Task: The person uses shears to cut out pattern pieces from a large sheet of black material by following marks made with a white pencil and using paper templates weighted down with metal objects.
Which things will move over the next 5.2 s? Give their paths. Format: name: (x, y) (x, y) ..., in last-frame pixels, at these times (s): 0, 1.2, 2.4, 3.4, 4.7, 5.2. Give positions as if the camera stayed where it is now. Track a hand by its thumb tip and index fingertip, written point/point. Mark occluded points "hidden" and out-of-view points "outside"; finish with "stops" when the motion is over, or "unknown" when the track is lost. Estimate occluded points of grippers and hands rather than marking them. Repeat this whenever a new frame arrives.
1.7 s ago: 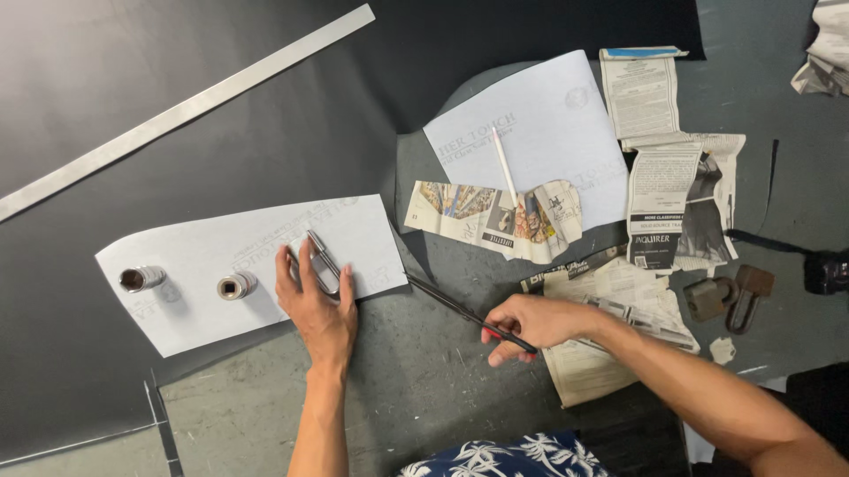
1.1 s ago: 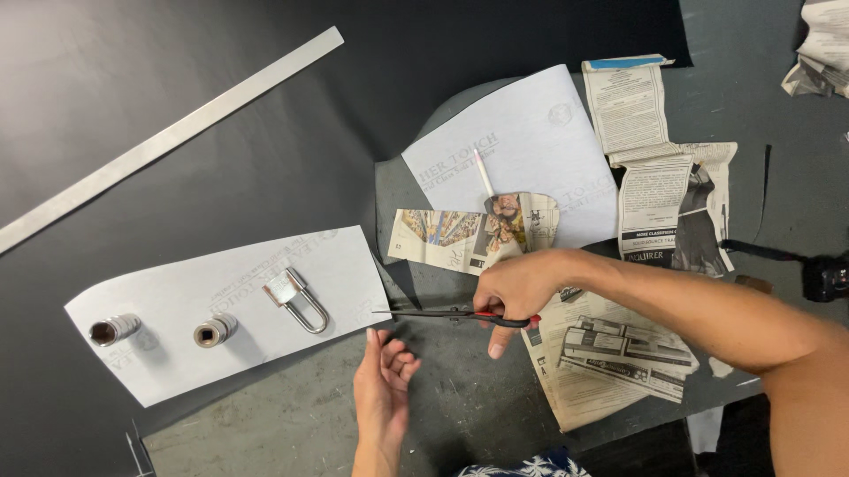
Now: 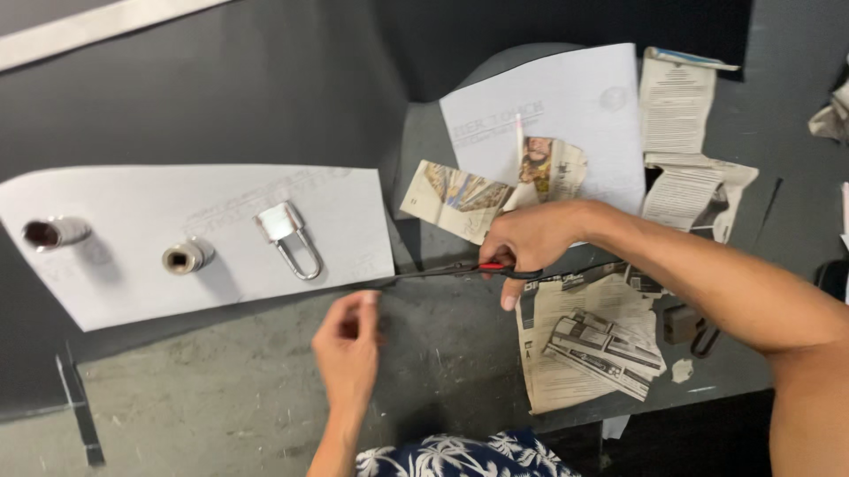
red and black handled shears: (471, 269) (465, 259) (474, 246) (472, 260) (446, 273) (416, 276)
metal socket with square opening: (187, 256) (186, 236) (207, 248) stops
left hand: (368, 296)/(373, 294) (224, 252)/(187, 212) (378, 276)/(394, 275) (397, 284)/(408, 288) (395, 293)/(406, 293) (396, 295)/(405, 298)
right hand: (508, 309)/(508, 279) (502, 300)/(491, 274) (513, 287)/(519, 264) (508, 304)/(500, 279) (478, 314)/(471, 284) (453, 315)/(447, 287)

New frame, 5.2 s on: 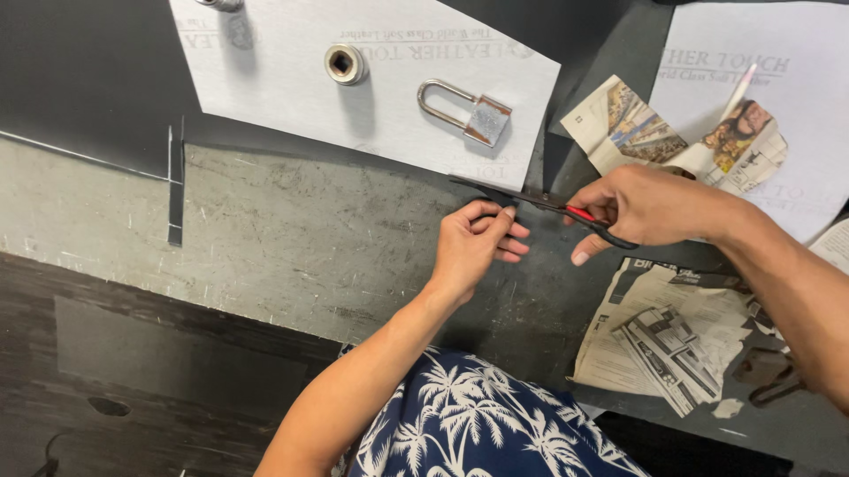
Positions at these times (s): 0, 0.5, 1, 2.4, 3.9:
red and black handled shears: (550, 205) (529, 189) (497, 172) (387, 129) (281, 104)
right hand: (571, 267)/(571, 234) (551, 248)/(553, 219) (518, 229)/(524, 206) (413, 189)/(430, 162) (305, 161)/(336, 136)

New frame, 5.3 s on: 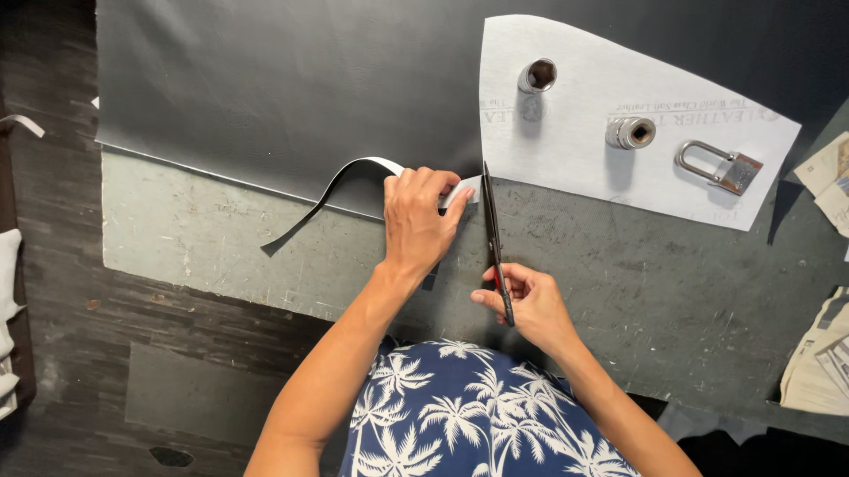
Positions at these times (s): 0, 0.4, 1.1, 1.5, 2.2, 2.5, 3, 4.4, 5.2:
red and black handled shears: (495, 245) (485, 245) (492, 200) (502, 171) (506, 115) (509, 105) (599, 222) outside outside
colourful newspaper template: (828, 179) (828, 179) (828, 179) (828, 179) (828, 179) (828, 179) (828, 179) outside outside
left hand: (470, 191)/(458, 184) (465, 190)/(453, 186) (455, 183)/(445, 177) (452, 176)/(442, 170) (447, 169)/(436, 165) (446, 167)/(436, 161) (450, 165)/(445, 156) outside outside
right hand: (476, 295)/(484, 283) (461, 294)/(472, 282) (464, 246)/(475, 236) (470, 216)/(479, 209) (471, 153)/(475, 156) (473, 136)/(477, 143) (569, 273)/(579, 262) outside outside

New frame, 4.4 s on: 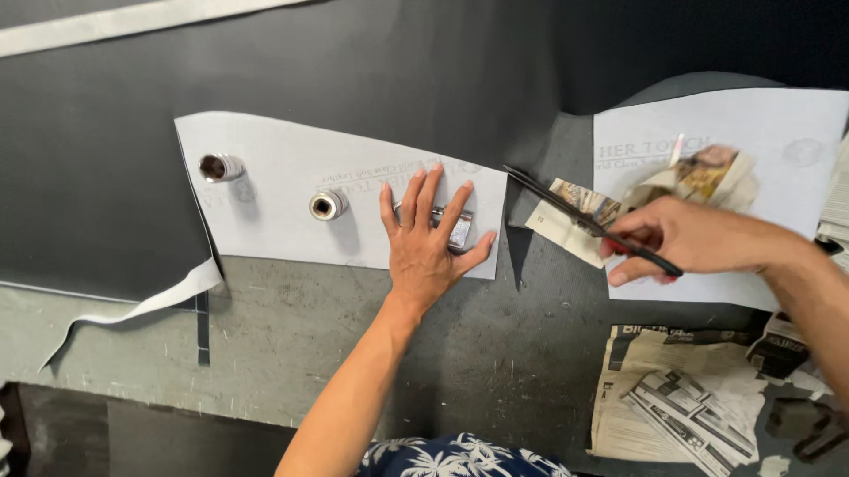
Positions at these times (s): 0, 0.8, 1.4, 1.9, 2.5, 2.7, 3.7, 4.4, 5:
red and black handled shears: (590, 225) (587, 214) (510, 199) (454, 195) (384, 185) (336, 187) (216, 163) (118, 154) (84, 120)
colourful newspaper template: (643, 199) (655, 185) (610, 223) (599, 227) (587, 200) stops
left hand: (493, 235)/(469, 184) (493, 244)/(462, 203) (488, 237)/(442, 212) (489, 239)/(441, 215) (484, 234)/(436, 205) (482, 237)/(432, 200) (224, 156)/(126, 147) (213, 152)/(149, 147) (211, 151)/(146, 149)
right hand: (603, 282)/(609, 261) (610, 264)/(612, 234) (551, 243)/(558, 211) (509, 230)/(521, 196) (464, 210)/(475, 174) (432, 205)/(436, 164) (358, 182)/(370, 144) (300, 168)/(309, 131) (276, 132)/(284, 84)

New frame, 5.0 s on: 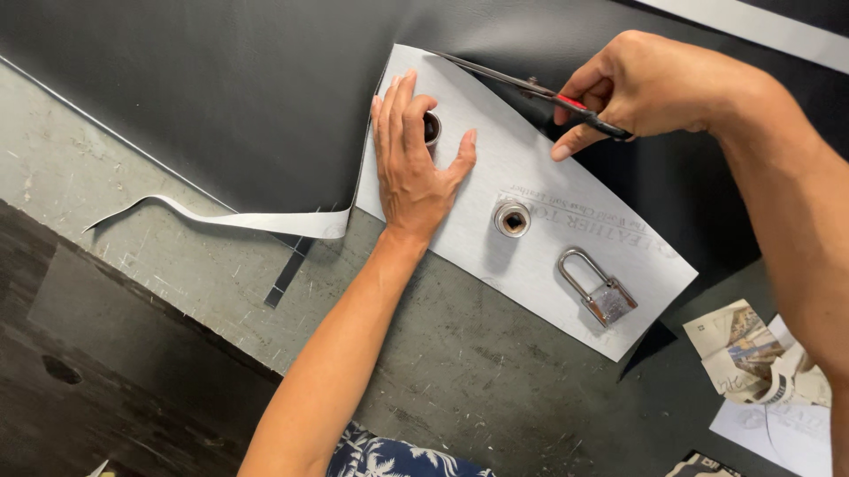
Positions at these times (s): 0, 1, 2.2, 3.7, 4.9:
red and black handled shears: (537, 90) (537, 82) (668, 146) stops
silver padlock: (600, 289) (600, 289) (595, 300) (533, 427) (533, 427)
metal socket with hex opening: (428, 129) (428, 129) (540, 236) (506, 414) (506, 414)
white pencil: (840, 350) (840, 350) (840, 350) (847, 288) (504, 273)
white-backed pattern template: (515, 207) (515, 207) (515, 207) (533, 233) (288, 65)
black leather pattern piece: hidden hidden hidden (602, 344) (505, 270)
left hand: (473, 133)/(438, 101) (481, 136)/(442, 103) (561, 262)/(559, 234) (569, 355)/(568, 349) (242, 85)/(267, 80)
right hand: (557, 161)/(575, 125) (561, 150)/(571, 105) (578, 326)/(602, 294) (832, 294)/(839, 290) (501, 239)/(491, 216)

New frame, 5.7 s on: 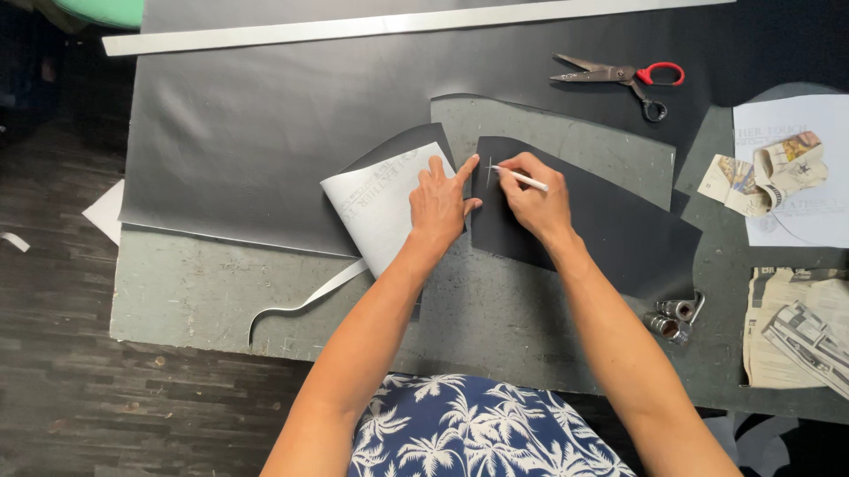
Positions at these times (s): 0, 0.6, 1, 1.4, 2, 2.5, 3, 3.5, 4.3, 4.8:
white pencil: (521, 178) (630, 239) (637, 262) (623, 259) (612, 283) (626, 299) (627, 308) (748, 336) (733, 154) (713, 116)
white-backed pattern template: (389, 196) (412, 187) (355, 214) (439, 209) (438, 207) (431, 207) (423, 204) (601, 230) (590, 245) (590, 245)
large black leather sheet: (332, 93) (332, 93) (332, 93) (332, 93) (332, 93) (332, 93) (332, 93) (332, 93) (363, 92) (329, 132)
left hand: (476, 205)/(477, 157) (416, 196)/(389, 142) (272, 257)/(246, 228) (510, 238)/(540, 209) (526, 241)/(539, 213) (528, 246)/(535, 214) (519, 243)/(524, 210) (674, 310)/(697, 262) (313, 221)/(267, 233) (308, 244)/(312, 264)
right hand: (502, 173)/(502, 172) (596, 225)/(594, 219) (612, 245)/(606, 233) (594, 239)/(591, 228) (583, 260)/(578, 247) (589, 277)/(582, 266) (587, 289)/(587, 274) (713, 293)/(704, 282) (680, 161)/(685, 136) (678, 126)/(677, 119)

